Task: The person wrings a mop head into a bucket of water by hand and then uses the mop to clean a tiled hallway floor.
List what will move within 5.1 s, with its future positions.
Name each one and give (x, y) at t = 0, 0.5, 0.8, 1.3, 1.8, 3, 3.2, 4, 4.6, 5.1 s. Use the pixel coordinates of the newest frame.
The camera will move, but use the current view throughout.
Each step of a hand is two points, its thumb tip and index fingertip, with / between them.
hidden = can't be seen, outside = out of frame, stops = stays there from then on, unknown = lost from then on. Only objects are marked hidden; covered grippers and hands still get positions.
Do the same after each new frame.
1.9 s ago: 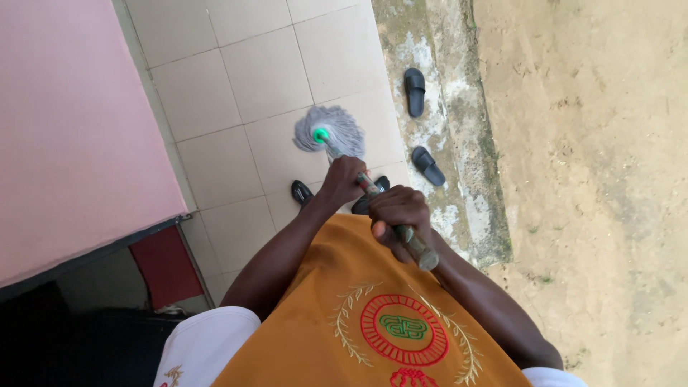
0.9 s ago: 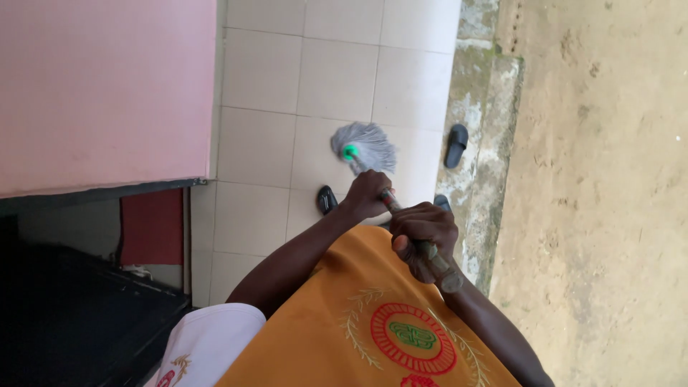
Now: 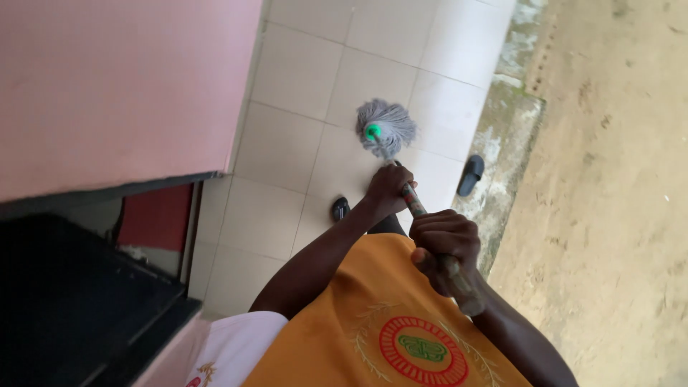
grey string mop with green collar: (377, 140) (328, 86) (387, 42) (390, 40) outside (393, 7) (448, 39) (431, 72) (542, 89) (568, 138)
left hand: (415, 187)/(406, 191) (383, 138)/(374, 139) (423, 112)/(416, 112) (432, 87)/(412, 100) (311, 29)/(302, 48) (419, 85)/(401, 95) (448, 115)/(430, 119) (417, 142)/(402, 137) (483, 159)/(470, 151) (502, 196)/(487, 184)
right hand: (410, 250)/(436, 255) (420, 173)/(455, 172) (442, 150)/(476, 146) (398, 66)/(436, 82) (229, 27)/(281, 36) (399, 92)/(437, 107) (423, 104)/(453, 130) (454, 110)/(460, 147) (541, 160)/(554, 202) (605, 142)/(605, 189)

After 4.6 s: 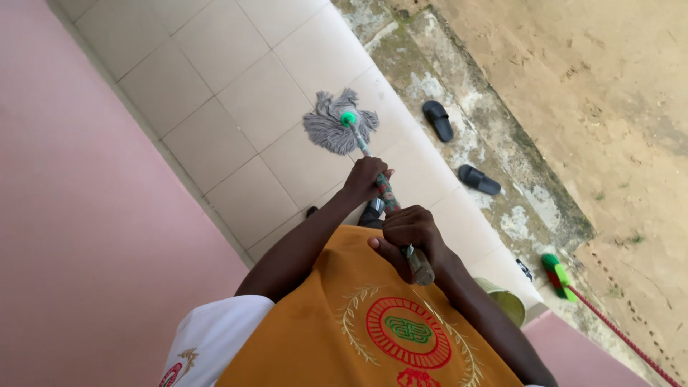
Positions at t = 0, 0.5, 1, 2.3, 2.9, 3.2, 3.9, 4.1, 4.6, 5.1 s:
grey string mop with green collar: (354, 128) (408, 136) (339, 32) (402, 16) (361, 147) (348, 180) (449, 113) (441, 133) (381, 97) (315, 78)
left hand: (393, 173)/(379, 177) (432, 185)/(413, 188) (372, 102)/(355, 115) (425, 65)/(409, 84) (390, 156)/(382, 175) (392, 169)/(390, 185) (475, 125)/(466, 143) (462, 132)/(453, 150) (423, 112)/(417, 123) (367, 98)/(363, 116)
right hand: (371, 236)/(413, 248) (385, 199)/(424, 222) (279, 118)/(321, 126) (418, 76)/(459, 65) (402, 205)/(424, 197) (456, 226)/(484, 202) (552, 170)/(585, 148) (543, 143)/(557, 140) (501, 134)/(532, 126) (353, 164)/(383, 140)

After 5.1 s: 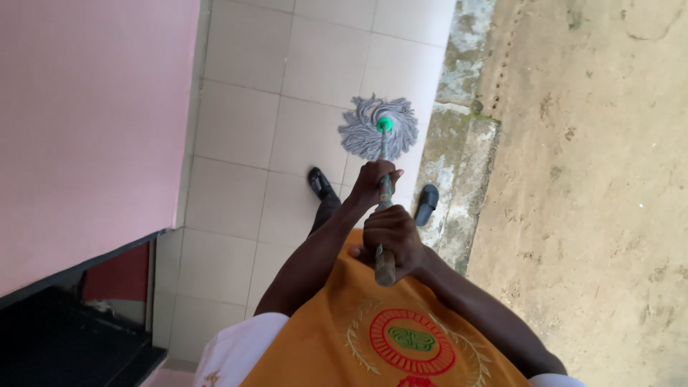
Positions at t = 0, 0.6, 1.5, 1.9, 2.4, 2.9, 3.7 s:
grey string mop with green collar: (385, 133) (216, 79) outside outside outside outside outside
left hand: (402, 172)/(386, 180) (284, 118)/(279, 136) (324, 31)/(316, 49) (295, 34)/(288, 46) (330, 16)/(322, 19) (256, 25)/(241, 32) (218, 3)/(206, 5)
right hand: (350, 246)/(387, 250) (226, 195)/(271, 185) (281, 23)/(326, 12) outside outside outside outside

